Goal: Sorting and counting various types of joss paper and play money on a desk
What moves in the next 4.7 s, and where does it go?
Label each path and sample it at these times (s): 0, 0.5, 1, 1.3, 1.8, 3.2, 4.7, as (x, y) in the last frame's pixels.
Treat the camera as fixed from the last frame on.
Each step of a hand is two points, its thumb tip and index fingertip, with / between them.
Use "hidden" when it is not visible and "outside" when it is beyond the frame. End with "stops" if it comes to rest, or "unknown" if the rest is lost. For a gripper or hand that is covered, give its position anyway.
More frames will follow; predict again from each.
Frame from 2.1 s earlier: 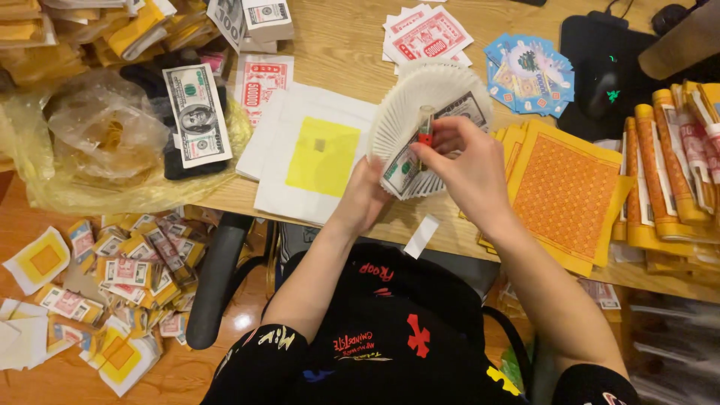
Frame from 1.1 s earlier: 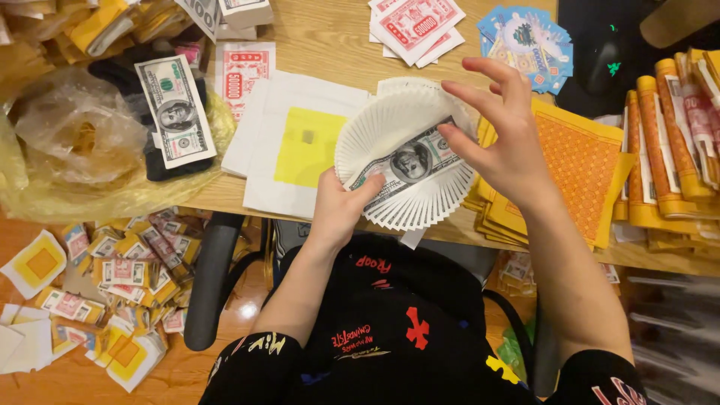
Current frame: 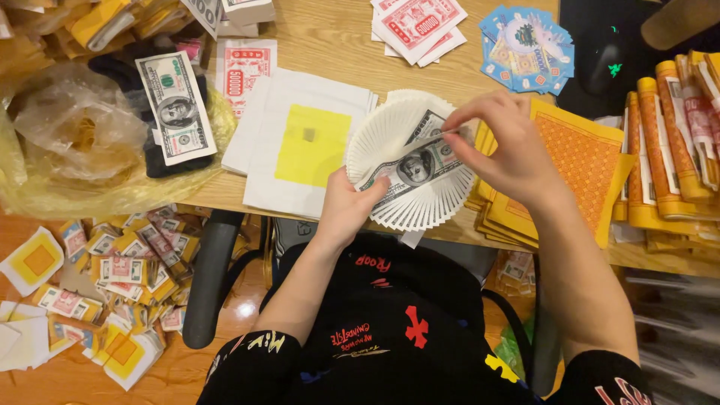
fanned stack of play dollar bills: (412, 168) (417, 188) stops
small batch of play dollar bills: hidden (435, 170) (422, 140) (437, 147) (342, 20) (328, 29) (328, 29)
left hand: (389, 177)/(389, 164) (410, 184)/(385, 116) (443, 172)/(458, 133) (445, 174)/(454, 174) (344, 12)/outside (418, 208)/(415, 205) (438, 169)/(448, 153)
right hand: (447, 140)/(453, 120) (475, 166)/(463, 113) (497, 114)/(489, 72) (475, 132)/(462, 60) (486, 90)/(492, 37) (426, 139)/(418, 131) (454, 126)/(441, 83)

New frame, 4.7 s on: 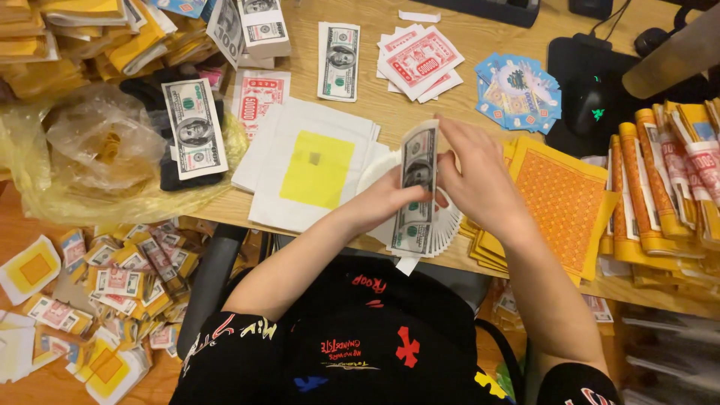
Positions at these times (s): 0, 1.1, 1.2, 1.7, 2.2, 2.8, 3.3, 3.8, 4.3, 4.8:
small batch of play dollar bills: (419, 174) (338, 68) stops
small batch of play dollar bills: hidden hidden hidden hidden hidden hidden (417, 195) (401, 156) (352, 111) (335, 65)
left hand: (432, 193)/(443, 179) (399, 203)/(399, 196) (404, 230)/(408, 222) (407, 225)/(403, 230) (406, 231)/(403, 232) (408, 229)/(404, 230) (401, 152)/(402, 145) (418, 165)/(430, 142) (361, 95)/(368, 93) (407, 196)/(416, 191)
right hand: (447, 155)/(436, 116) (385, 44)/(394, 39) (405, 46)/(407, 43) (426, 157)/(400, 142) (414, 162)/(387, 153) (410, 167)/(399, 141) (433, 159)/(413, 122) (444, 126)/(429, 105) (382, 104)/(383, 93) (362, 40)/(370, 31)

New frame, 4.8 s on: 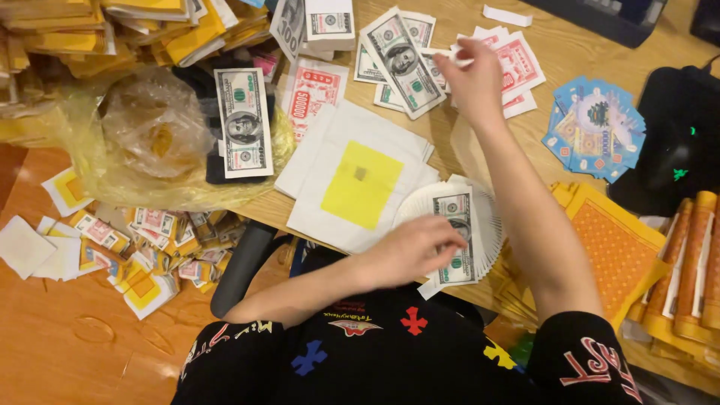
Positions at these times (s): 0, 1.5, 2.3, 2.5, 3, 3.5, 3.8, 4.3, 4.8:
small batch of play dollar bills: hidden hidden (454, 210) (461, 224) (463, 225) (458, 176) (463, 184) (421, 57) (401, 67)
left hand: (453, 249)/(463, 244) (440, 265)/(438, 266) (451, 256)/(449, 248) (447, 216)/(440, 198) (458, 199)/(461, 190) (476, 202)/(490, 184) (455, 199)/(470, 190) (454, 270)/(463, 261) (445, 263)/(446, 263)
right hand: (441, 58)/(452, 46) (415, 209)/(410, 205) (455, 214)/(433, 176) (475, 215)/(453, 168) (490, 211)/(469, 159) (514, 173)/(498, 140) (485, 158)/(482, 138) (457, 37)/(461, 34) (450, 157)/(437, 148)

